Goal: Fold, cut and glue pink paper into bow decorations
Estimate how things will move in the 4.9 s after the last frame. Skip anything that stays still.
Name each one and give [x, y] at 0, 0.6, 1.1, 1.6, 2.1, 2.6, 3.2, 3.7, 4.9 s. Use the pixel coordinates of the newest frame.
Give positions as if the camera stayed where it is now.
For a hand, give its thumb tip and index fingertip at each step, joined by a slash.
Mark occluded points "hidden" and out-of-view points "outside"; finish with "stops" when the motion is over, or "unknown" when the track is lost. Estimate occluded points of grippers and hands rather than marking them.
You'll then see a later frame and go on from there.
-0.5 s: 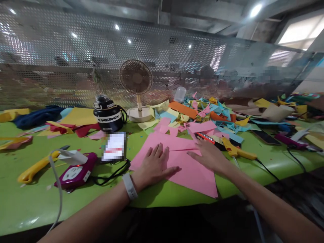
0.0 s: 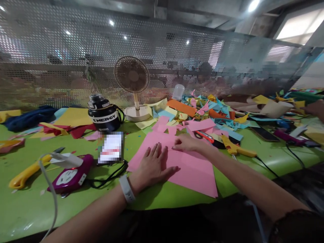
folded pink paper piece: [169, 143] [173, 144] [177, 144] [175, 144] [169, 144] [178, 141] [171, 144] [172, 142] [178, 146]
left hand: [177, 170]/[167, 147] [176, 171]/[166, 148] [176, 170]/[166, 149] [175, 171]/[166, 148] [171, 168]/[158, 149] [185, 147]/[173, 156] [162, 152]/[148, 158] [166, 148]/[163, 148] [175, 152]/[174, 154]
right hand: [173, 149]/[177, 151] [180, 152]/[185, 150] [193, 150]/[197, 149] [183, 146]/[181, 137] [184, 166]/[183, 145] [183, 165]/[183, 146] [183, 165]/[183, 146] [183, 150]/[183, 149] [183, 150]/[184, 150]

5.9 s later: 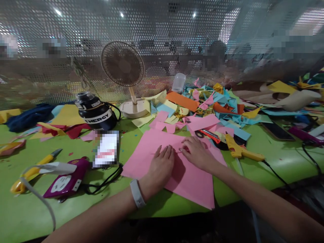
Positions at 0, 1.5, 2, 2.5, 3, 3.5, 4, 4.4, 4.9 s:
left hand: [171, 161]/[175, 151] [183, 170]/[175, 150] [186, 172]/[176, 150] [186, 173]/[177, 149] [184, 171]/[178, 150] [185, 172]/[175, 148] [185, 172]/[174, 149] [172, 175]/[162, 150] [183, 155]/[169, 159]
right hand: [182, 148]/[182, 150] [177, 164]/[178, 148] [178, 164]/[178, 148] [183, 164]/[186, 146] [180, 149]/[185, 155] [176, 157]/[186, 156] [184, 153]/[191, 154] [176, 158]/[186, 156] [179, 157]/[186, 156]

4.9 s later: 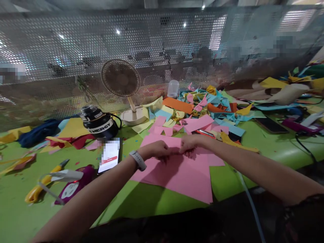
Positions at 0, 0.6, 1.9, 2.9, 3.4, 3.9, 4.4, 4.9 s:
folded pink paper piece: [173, 146] [171, 146] [173, 145] [164, 142] [164, 144] [164, 138] stops
left hand: [181, 154]/[168, 160] [171, 157]/[159, 162] [169, 149]/[155, 161] [162, 136]/[160, 141] [164, 137]/[161, 143] [164, 137]/[165, 143] stops
right hand: [177, 157]/[184, 155] [175, 157]/[184, 155] [181, 152]/[187, 153] [170, 154]/[158, 151] [169, 151]/[158, 153] [167, 145]/[166, 141] [166, 148]/[165, 146] [165, 148]/[166, 148]

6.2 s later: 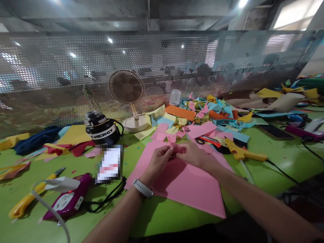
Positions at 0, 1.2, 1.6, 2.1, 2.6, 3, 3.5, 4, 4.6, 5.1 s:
left hand: [179, 147]/[181, 151] [166, 140]/[168, 143] [168, 141]/[169, 143] [168, 140]/[167, 145] [168, 141]/[169, 143] [169, 141]/[172, 142] [168, 141]/[169, 142] [166, 141]/[166, 144] [170, 142]/[168, 149] [180, 149]/[178, 153]
right hand: [177, 155]/[180, 157] [175, 141]/[176, 139] [177, 140]/[178, 141] [179, 136]/[179, 140] [175, 142]/[174, 142] [175, 141]/[174, 145] [179, 136]/[180, 142] [187, 130]/[181, 135] [173, 142]/[180, 147] [173, 143]/[182, 149]

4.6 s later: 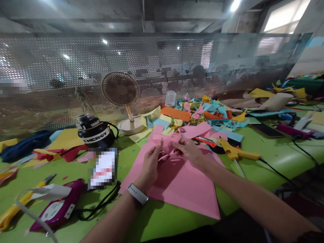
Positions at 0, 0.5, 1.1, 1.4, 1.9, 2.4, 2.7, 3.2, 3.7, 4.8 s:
folded pink paper piece: [166, 142] [165, 145] [165, 141] [166, 141] [168, 149] [169, 138] [167, 138] [163, 138] [161, 138] [160, 138]
left hand: [165, 144]/[163, 150] [174, 151]/[173, 154] [171, 150]/[170, 155] [171, 150]/[169, 155] [169, 157]/[171, 156] [165, 145]/[164, 138] [159, 143]/[158, 142] [162, 143]/[162, 149] [160, 142]/[161, 149] [160, 143]/[161, 149]
right hand: [168, 143]/[175, 148] [168, 144]/[177, 150] [173, 139]/[179, 145] [177, 138]/[182, 143] [172, 141]/[173, 147] [173, 142]/[183, 146] [172, 141]/[180, 144] [176, 132]/[177, 138] [201, 113]/[203, 118] [206, 141]/[204, 136]

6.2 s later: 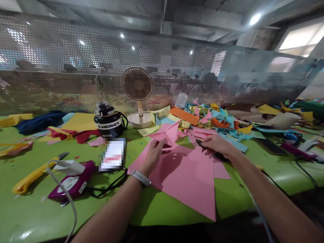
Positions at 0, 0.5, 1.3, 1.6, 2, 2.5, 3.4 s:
black-handled scissors: [199, 142] [182, 156] stops
left hand: [168, 139]/[167, 145] [163, 136]/[161, 140] [167, 137]/[164, 143] [168, 137]/[165, 144] stops
right hand: [196, 144]/[202, 147] [177, 155]/[184, 165] [178, 156]/[182, 166] [177, 156]/[182, 165] [177, 157]/[183, 165] [178, 157]/[185, 165] [179, 155]/[186, 164]

